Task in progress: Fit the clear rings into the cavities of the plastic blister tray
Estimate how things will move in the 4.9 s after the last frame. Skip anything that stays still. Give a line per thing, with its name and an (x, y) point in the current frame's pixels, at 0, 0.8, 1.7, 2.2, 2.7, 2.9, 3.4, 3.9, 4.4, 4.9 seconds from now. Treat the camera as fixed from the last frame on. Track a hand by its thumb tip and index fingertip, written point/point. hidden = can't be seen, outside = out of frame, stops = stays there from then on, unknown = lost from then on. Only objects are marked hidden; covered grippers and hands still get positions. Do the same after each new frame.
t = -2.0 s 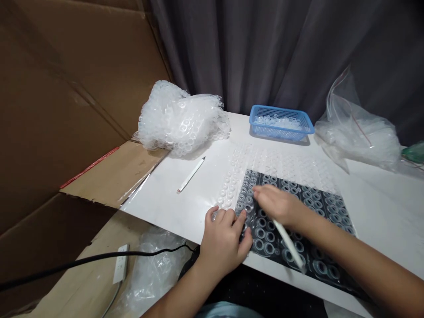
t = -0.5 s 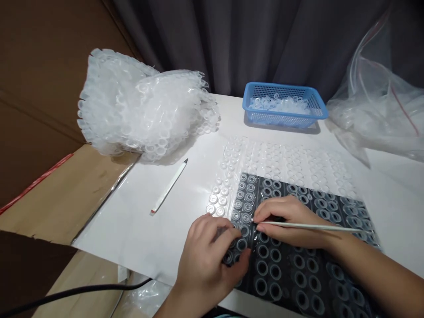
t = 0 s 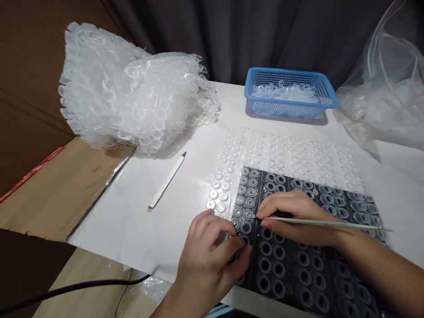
white craft knife with a thin flat handle: (323, 223) (325, 227) (311, 224) (327, 231) (314, 233) (311, 234) (305, 237) (308, 235) (306, 245) (304, 231)
left hand: (243, 243)/(246, 245) (242, 241)/(241, 244) (242, 237)/(246, 232) (220, 240)/(224, 240) (245, 212)/(257, 161) (236, 225)/(255, 164) (241, 222)/(253, 165) stops
right hand: (264, 224)/(260, 223) (264, 225)/(260, 223) (264, 226)/(255, 228) (265, 227)/(261, 227) (262, 227)/(261, 230) (259, 226)/(258, 230) (257, 226)/(254, 229) (258, 224)/(256, 228) (256, 230)/(251, 234) (256, 224)/(256, 228)

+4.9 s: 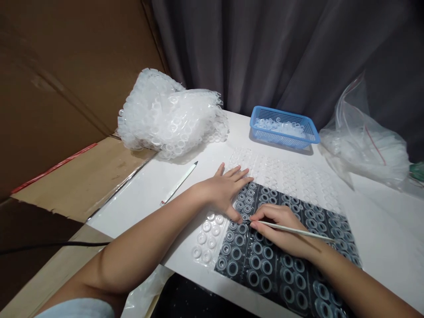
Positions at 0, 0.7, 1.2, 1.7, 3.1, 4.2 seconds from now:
white craft knife with a thin flat handle: (290, 230) (288, 247) (304, 239) (293, 235) (296, 219) (291, 227)
right hand: (252, 222)/(252, 226) (252, 228)/(248, 230) (274, 208)/(265, 204) (255, 224)/(253, 228) (257, 212)/(254, 212) (256, 216)/(251, 216)

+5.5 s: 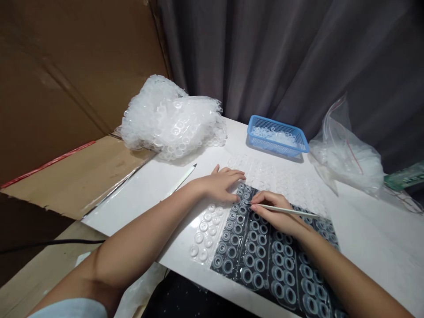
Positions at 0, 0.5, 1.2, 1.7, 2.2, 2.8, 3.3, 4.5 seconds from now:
white craft knife with a thin flat handle: (284, 209) (283, 214) (284, 215) (284, 215) (281, 223) (277, 244) (296, 209) (285, 200)
right hand: (253, 206)/(253, 207) (252, 207)/(251, 207) (253, 208)/(251, 208) (253, 209)/(251, 208) (252, 211)/(249, 213) (252, 214)/(246, 218) (264, 201)/(263, 203) (254, 198)/(254, 198)

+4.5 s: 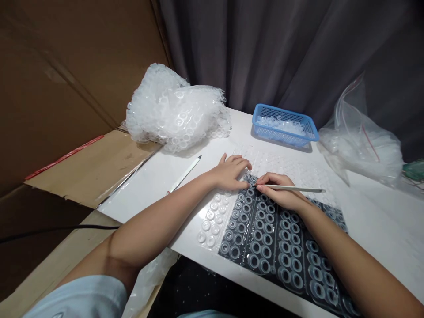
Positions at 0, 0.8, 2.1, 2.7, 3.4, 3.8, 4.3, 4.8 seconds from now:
white craft knife with a thin flat handle: (290, 188) (276, 214) (277, 188) (293, 170) (287, 172) (287, 173) (281, 179) (284, 178)
right hand: (258, 187)/(258, 188) (255, 188)/(252, 195) (257, 181)/(254, 184) (268, 164)/(270, 167) (261, 171)/(260, 172) (261, 173)/(259, 174) (260, 174)/(259, 177) (272, 161)/(268, 161)

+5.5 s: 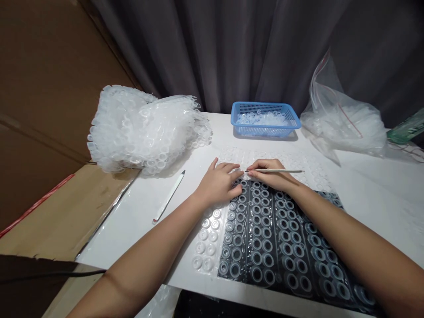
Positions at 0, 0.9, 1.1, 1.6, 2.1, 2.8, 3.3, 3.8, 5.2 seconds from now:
white craft knife with a thin flat handle: (274, 171) (270, 190) (270, 181) (276, 157) (274, 160) (269, 169) (274, 153) (276, 147) (270, 153)
left hand: (240, 186)/(245, 175) (240, 186)/(244, 178) (240, 186)/(242, 181) (241, 185)/(243, 165) (241, 185)/(244, 166) (241, 184)/(242, 170) (241, 184)/(243, 163) (232, 156)/(236, 154) (240, 157)/(242, 157)
right hand: (249, 173)/(248, 173) (249, 175)/(249, 180) (257, 164)/(254, 168) (251, 162)/(251, 162) (250, 164)/(250, 165) (249, 165)/(248, 167) (252, 153)/(253, 155) (251, 151)/(255, 153) (247, 157)/(247, 159)

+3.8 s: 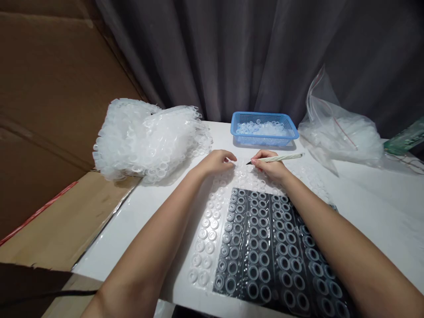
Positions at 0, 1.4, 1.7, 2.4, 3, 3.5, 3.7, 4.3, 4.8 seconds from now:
white craft knife with a thin flat handle: (275, 158) (269, 163) (267, 169) (272, 164) (269, 160) (264, 170) (270, 165) (269, 159) (269, 158)
left hand: (231, 166)/(236, 164) (240, 167)/(242, 166) (241, 169)/(242, 165) (242, 178)/(244, 166) (241, 176)/(245, 171) stops
right hand: (251, 162)/(254, 163) (246, 167)/(247, 169) (246, 169)/(246, 172) (253, 155)/(254, 157) (247, 164)/(247, 164) (246, 166)/(244, 167) (254, 154)/(252, 155) (249, 161)/(248, 160) (248, 162)/(247, 161)

